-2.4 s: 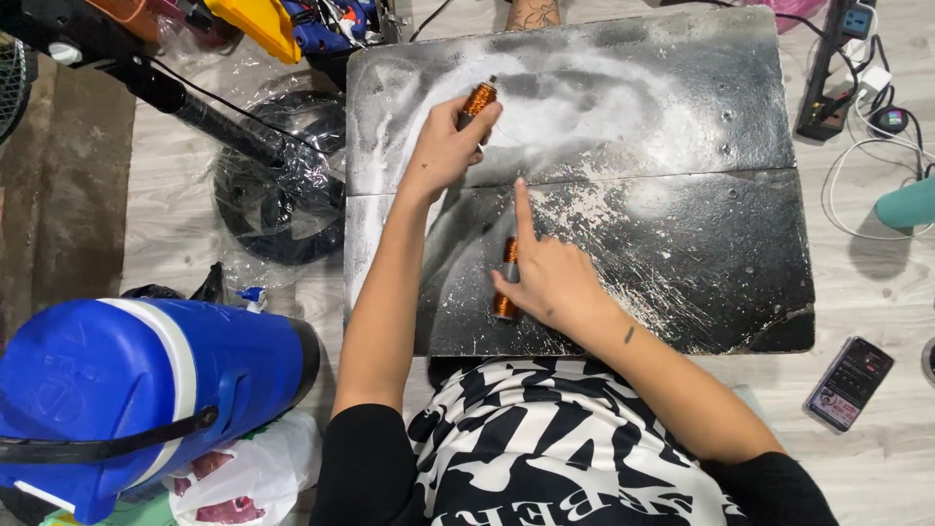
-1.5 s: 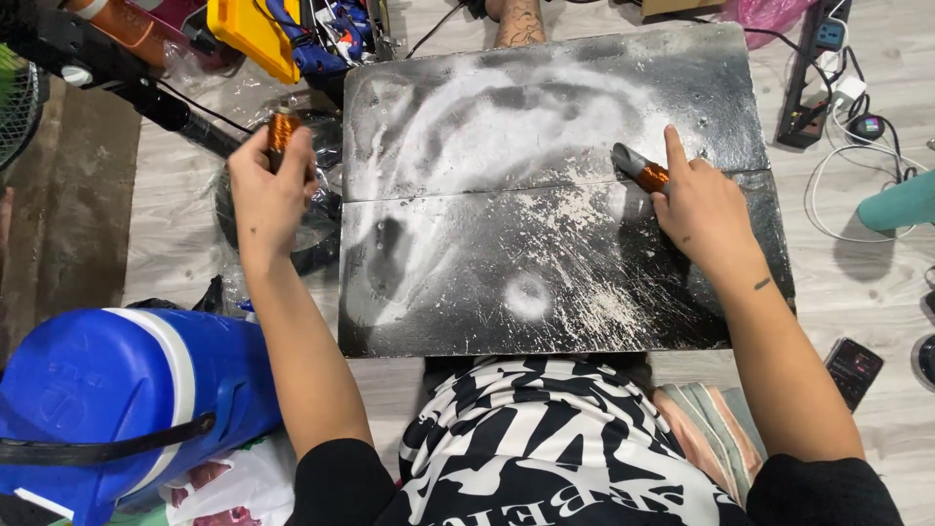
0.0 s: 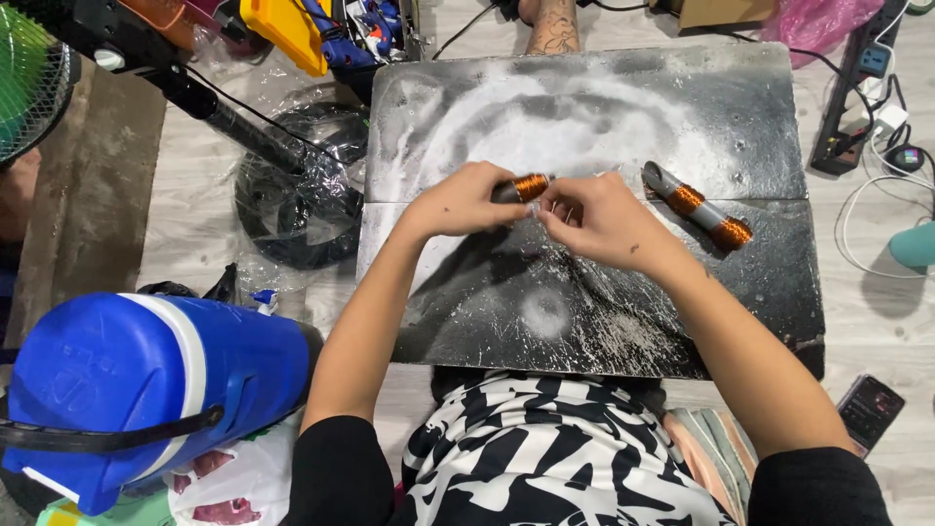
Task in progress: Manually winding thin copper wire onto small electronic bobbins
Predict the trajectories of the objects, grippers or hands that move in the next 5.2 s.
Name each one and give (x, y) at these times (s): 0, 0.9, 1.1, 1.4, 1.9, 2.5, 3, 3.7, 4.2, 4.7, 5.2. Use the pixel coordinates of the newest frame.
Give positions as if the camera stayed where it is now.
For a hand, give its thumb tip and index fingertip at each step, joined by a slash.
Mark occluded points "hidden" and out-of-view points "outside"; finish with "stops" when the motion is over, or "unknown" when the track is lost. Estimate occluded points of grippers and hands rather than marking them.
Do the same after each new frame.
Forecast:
small dark bobbin with copper winding and metal tip: (508, 193) (511, 198) (508, 180) (512, 162) (520, 152) (515, 162) (511, 165) (513, 169) (514, 191) (526, 203) (519, 173)
left hand: (520, 214)/(509, 217) (525, 222)/(513, 224) (528, 198)/(517, 201) (533, 153)/(532, 163) (540, 146)/(548, 151) (533, 150)/(537, 164) (530, 158)/(536, 168) (536, 163)/(537, 172) (547, 195)/(535, 216) (560, 214)/(555, 220) (538, 160)/(542, 178)
right hand: (546, 218)/(546, 213) (547, 210)/(552, 213) (551, 195)/(551, 196) (557, 172)/(557, 173) (564, 159)/(563, 158) (569, 179)/(564, 178) (562, 177)/(559, 173) (553, 191)/(556, 169) (561, 184)/(563, 152) (560, 198)/(555, 182) (559, 183)/(560, 154)

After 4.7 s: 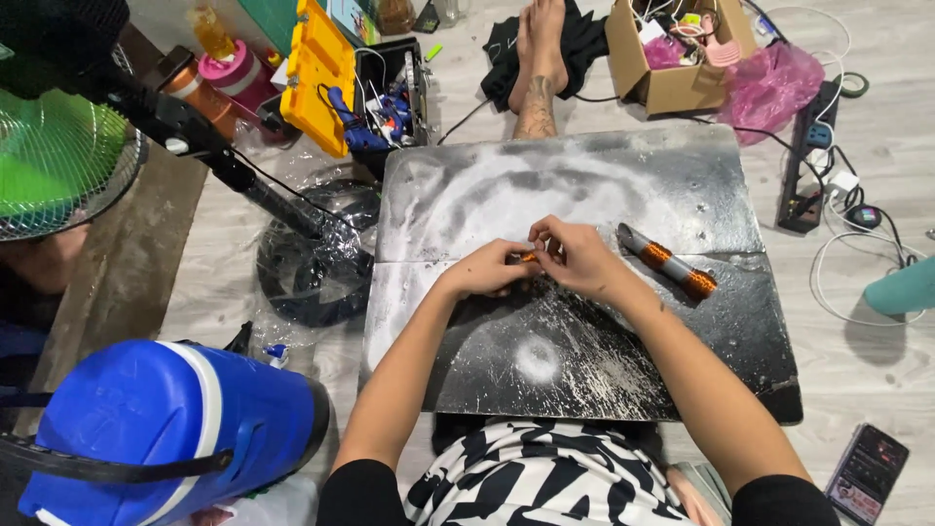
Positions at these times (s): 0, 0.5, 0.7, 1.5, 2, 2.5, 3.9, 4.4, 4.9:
small dark bobbin with copper winding and metal tip: (511, 259) (504, 233) (492, 227) (480, 223) (492, 226) (505, 237) (488, 223) stops
left hand: (541, 268)/(538, 274) (520, 222)/(524, 237) (505, 209)/(513, 219) (477, 196)/(487, 202) (506, 214)/(510, 220) (526, 229)/(528, 234) (507, 212)/(507, 223) (510, 221)/(506, 217) (513, 229)/(505, 220)
right hand: (540, 254)/(535, 240) (538, 241)/(537, 217) (540, 230)/(541, 220) (541, 225)/(537, 223) (537, 240)/(532, 220) (534, 238)/(530, 236) (538, 246)/(534, 241) (541, 245)/(536, 241) (542, 239)/(541, 235)

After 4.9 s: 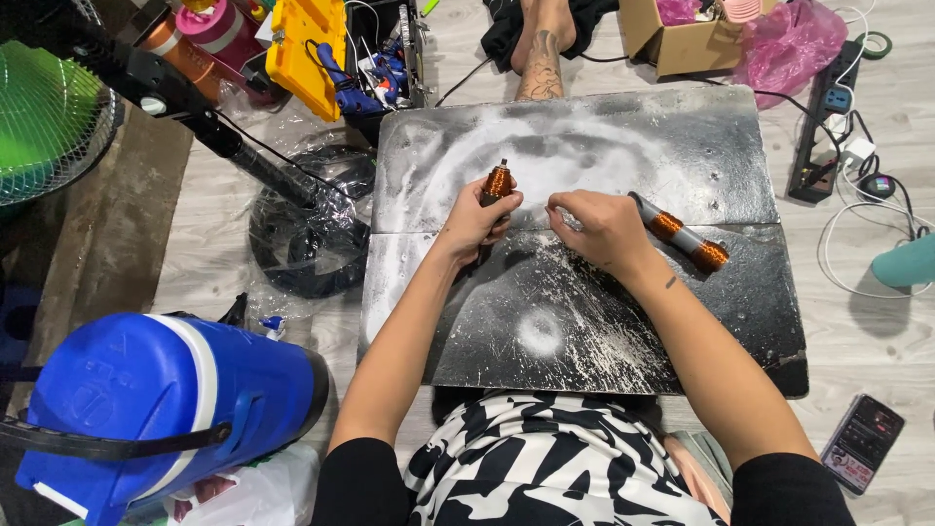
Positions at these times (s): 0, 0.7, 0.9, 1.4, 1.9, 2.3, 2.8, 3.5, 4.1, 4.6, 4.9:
left hand: (519, 198)/(510, 189) (522, 194)/(522, 193) (525, 194)/(523, 196) (526, 207)/(518, 201) (530, 211)/(520, 201) (532, 215)/(520, 203) (523, 212)/(516, 202) (523, 213)/(515, 202) (510, 203)/(501, 195) stops
right hand: (551, 209)/(550, 205) (543, 210)/(537, 211) (548, 209)/(540, 209) (544, 214)/(542, 210) (543, 220)/(540, 216) (543, 225)/(545, 226) (542, 228)/(541, 227) (550, 214)/(548, 214) (544, 221)/(545, 215) (549, 213)/(549, 211) (551, 209)/(550, 210)

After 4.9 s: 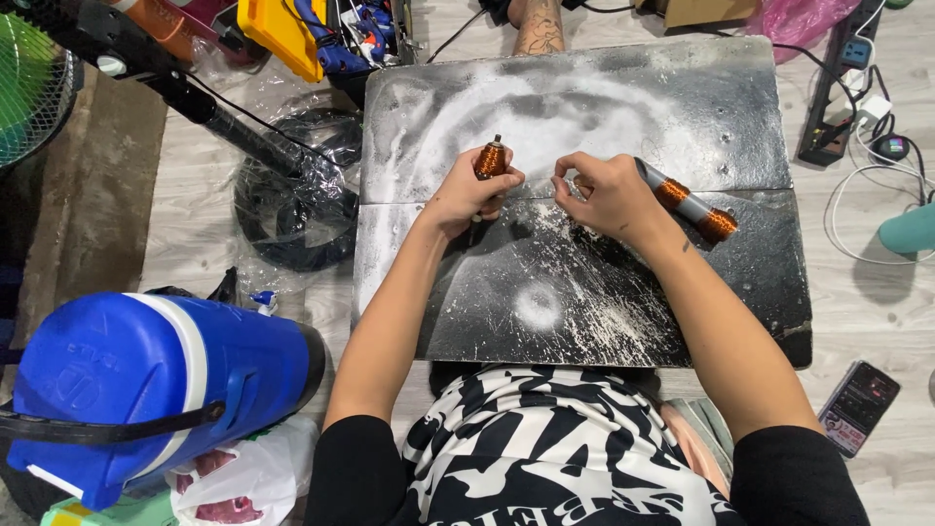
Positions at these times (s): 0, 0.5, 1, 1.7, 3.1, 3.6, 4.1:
small dark bobbin with copper winding and metal tip: (488, 177) (486, 175) (500, 184) (500, 178) (494, 188) (512, 215) (503, 183)
left hand: (518, 178)/(505, 164) (515, 176)/(504, 161) (529, 189)/(522, 178) (521, 162)/(521, 176) (518, 201)/(514, 183) (527, 240)/(526, 229) (521, 193)/(521, 185)
right hand: (559, 180)/(558, 181) (567, 177)/(564, 174) (541, 189)/(536, 187) (558, 177)/(543, 152) (552, 186)/(540, 183) (547, 190)/(549, 185) (544, 192)/(542, 191)

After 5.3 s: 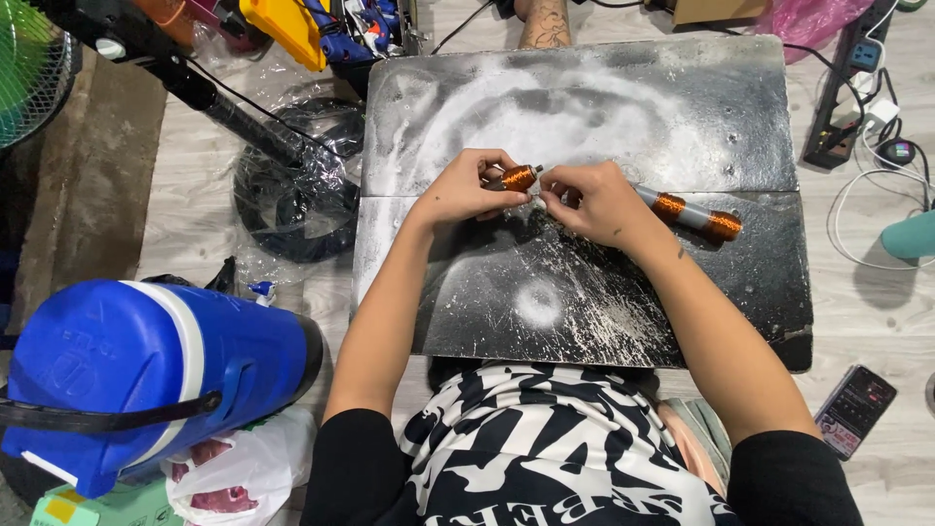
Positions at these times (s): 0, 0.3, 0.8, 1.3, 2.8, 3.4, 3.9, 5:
small dark bobbin with copper winding and metal tip: (498, 181) (505, 214) (505, 189) (503, 213) (518, 197) (495, 160) (476, 152) (514, 185)
left hand: (517, 199)/(519, 181) (521, 236)/(526, 223) (523, 211)/(519, 200) (521, 234)/(527, 222) (541, 211)/(539, 211) (514, 139)/(517, 150) (485, 118)/(490, 126) (514, 139)/(529, 161)
right hand: (549, 194)/(541, 190) (550, 195)/(537, 191) (546, 204)/(542, 198) (545, 196)/(539, 192) (549, 197)/(548, 188) (588, 145)/(568, 151) (595, 149)/(575, 134) (583, 147)/(571, 143)

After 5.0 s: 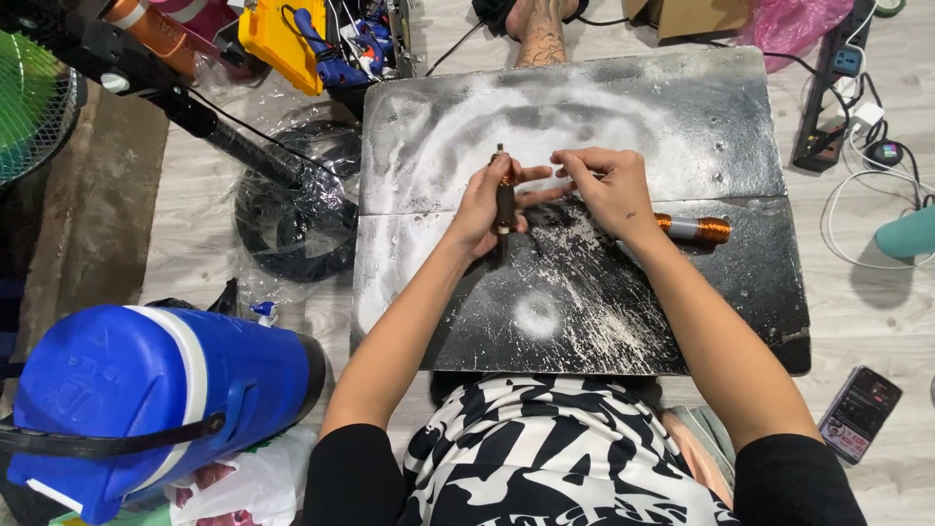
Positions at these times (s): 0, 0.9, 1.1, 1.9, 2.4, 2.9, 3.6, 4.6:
left hand: (502, 153)/(518, 174) (513, 160)/(529, 177) (512, 161)/(527, 178) (509, 160)/(521, 175) (512, 160)/(527, 176) (521, 162)/(531, 177) (527, 168)/(535, 181) (512, 161)/(525, 170)
right hand: (570, 159)/(558, 155) (571, 156)/(560, 180) (570, 162)/(559, 181) (585, 172)/(571, 164) (580, 158)/(568, 160) (563, 187)/(572, 191) (579, 144)/(589, 160) (592, 142)/(591, 131)

